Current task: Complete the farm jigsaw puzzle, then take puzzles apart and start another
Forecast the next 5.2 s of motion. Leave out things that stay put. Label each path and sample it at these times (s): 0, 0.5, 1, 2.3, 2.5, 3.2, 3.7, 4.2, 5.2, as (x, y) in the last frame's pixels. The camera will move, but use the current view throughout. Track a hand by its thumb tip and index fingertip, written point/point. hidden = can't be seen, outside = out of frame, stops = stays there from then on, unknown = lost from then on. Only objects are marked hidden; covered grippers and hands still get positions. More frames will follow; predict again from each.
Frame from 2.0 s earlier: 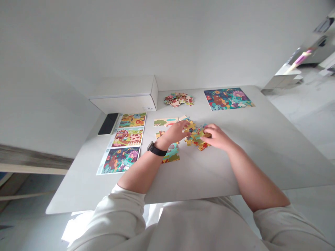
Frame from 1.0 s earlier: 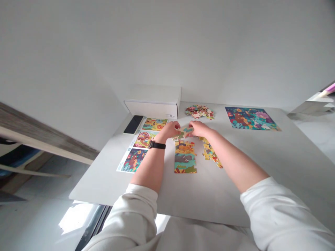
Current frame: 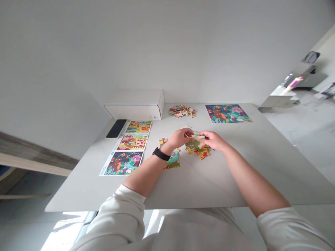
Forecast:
yellow animal jigsaw puzzle pieces: (193, 144) (191, 145) (171, 148) (176, 153) (177, 153) (178, 158) (186, 152) (198, 144) (197, 146)
left hand: (193, 140)/(192, 136) (180, 132)/(178, 128) (161, 151)/(163, 142) (166, 153)/(169, 149) (169, 154)/(169, 148) (168, 164)/(170, 154) (167, 158)/(171, 151) (192, 133)/(187, 126) (194, 142)/(191, 135)
right hand: (198, 140)/(197, 138) (207, 138)/(205, 134) (172, 151)/(173, 143) (182, 150)/(180, 147) (183, 151)/(182, 149) (182, 167)/(179, 157) (189, 155)/(187, 151) (213, 145)/(217, 140) (204, 149)/(205, 141)

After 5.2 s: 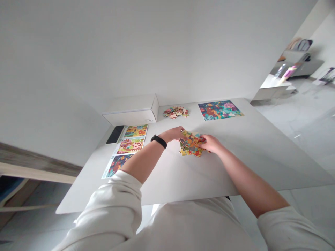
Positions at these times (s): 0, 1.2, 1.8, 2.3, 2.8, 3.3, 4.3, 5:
yellow animal jigsaw puzzle pieces: (192, 144) (192, 142) (190, 143) (189, 144) (193, 144) (190, 145) (163, 129) (168, 130)
left hand: (188, 140)/(185, 133) (181, 130)/(178, 130) (173, 133)/(174, 130) (176, 150)/(180, 142) (194, 151)/(197, 142) (188, 159)/(186, 140) (157, 134)/(160, 124) (168, 137)/(166, 121)
right hand: (198, 146)/(199, 138) (199, 137)/(202, 134) (191, 133)/(192, 130) (196, 136)/(186, 135) (207, 154)/(204, 140) (196, 152)/(193, 138) (168, 138)/(166, 127) (172, 136)/(170, 126)

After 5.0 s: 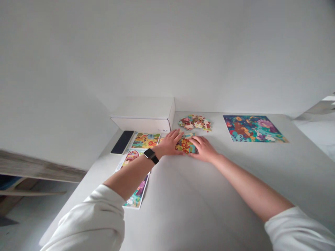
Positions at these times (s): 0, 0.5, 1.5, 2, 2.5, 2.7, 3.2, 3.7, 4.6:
dark blue forest jigsaw puzzle: (253, 128) (253, 128) (254, 175) (204, 184) (200, 181) (201, 187) (203, 196) stops
left hand: (183, 154)/(183, 133) (193, 154)/(195, 139) (219, 178)/(223, 166) (182, 199)/(189, 181) (189, 162)/(185, 159) (192, 164)/(186, 164) (190, 171)/(190, 168) (194, 165)/(194, 163) (204, 170)/(202, 165)
right hand: (188, 154)/(187, 140) (203, 152)/(200, 148) (248, 207)/(239, 190) (230, 176)/(223, 168) (217, 158)/(216, 158) (214, 161)/(218, 163) (219, 174)/(218, 169) (224, 174)/(220, 166) (205, 171)/(204, 166)

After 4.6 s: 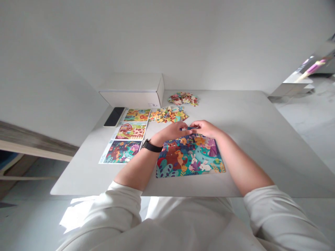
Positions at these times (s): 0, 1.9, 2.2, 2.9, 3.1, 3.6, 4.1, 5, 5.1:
left hand: (189, 133)/(187, 131) (161, 139)/(162, 136) (178, 135)/(178, 130) (166, 154)/(166, 144) (165, 162)/(166, 146) (165, 160)/(165, 149) (165, 151)/(165, 140) (178, 137)/(182, 131) (180, 136)/(183, 128)
right hand: (188, 132)/(189, 131) (211, 144)/(209, 137) (212, 144)/(212, 141) (208, 146)/(205, 142) (210, 158)/(207, 148) (210, 158)/(211, 152) (214, 155)/(214, 148) (192, 141)/(191, 137) (192, 141)/(192, 135)

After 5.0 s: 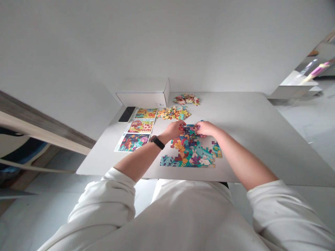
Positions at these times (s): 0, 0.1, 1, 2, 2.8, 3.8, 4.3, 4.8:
left hand: (181, 132)/(185, 126) (183, 130)/(186, 124) (178, 148)/(180, 141) (193, 139)/(193, 130) (173, 141)/(174, 134) (172, 136)/(173, 131) (173, 130)/(172, 123) (187, 123)/(186, 117)
right hand: (193, 135)/(193, 132) (194, 135)/(193, 130) (201, 129)/(198, 124) (219, 148)/(217, 142) (203, 126)/(199, 125) (202, 123)/(201, 122) (202, 126)/(200, 121) (193, 126)/(192, 126)

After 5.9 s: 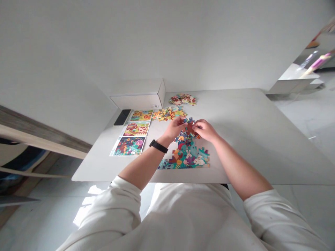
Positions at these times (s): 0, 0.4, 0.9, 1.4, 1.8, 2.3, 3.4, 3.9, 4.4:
left hand: (189, 124)/(185, 122) (188, 124)/(183, 122) (177, 130)/(177, 125) (169, 170)/(169, 161) (167, 161)/(167, 160) (166, 149)/(170, 147) (183, 125)/(187, 125) (174, 125)/(178, 125) (171, 127)/(175, 127)
right hand: (192, 127)/(193, 130) (192, 128)/(192, 130) (200, 130)/(199, 130) (197, 167)/(192, 160) (196, 156)/(192, 153) (197, 151)/(193, 151) (201, 122)/(195, 122) (188, 136)/(183, 136) (190, 130)/(185, 126)

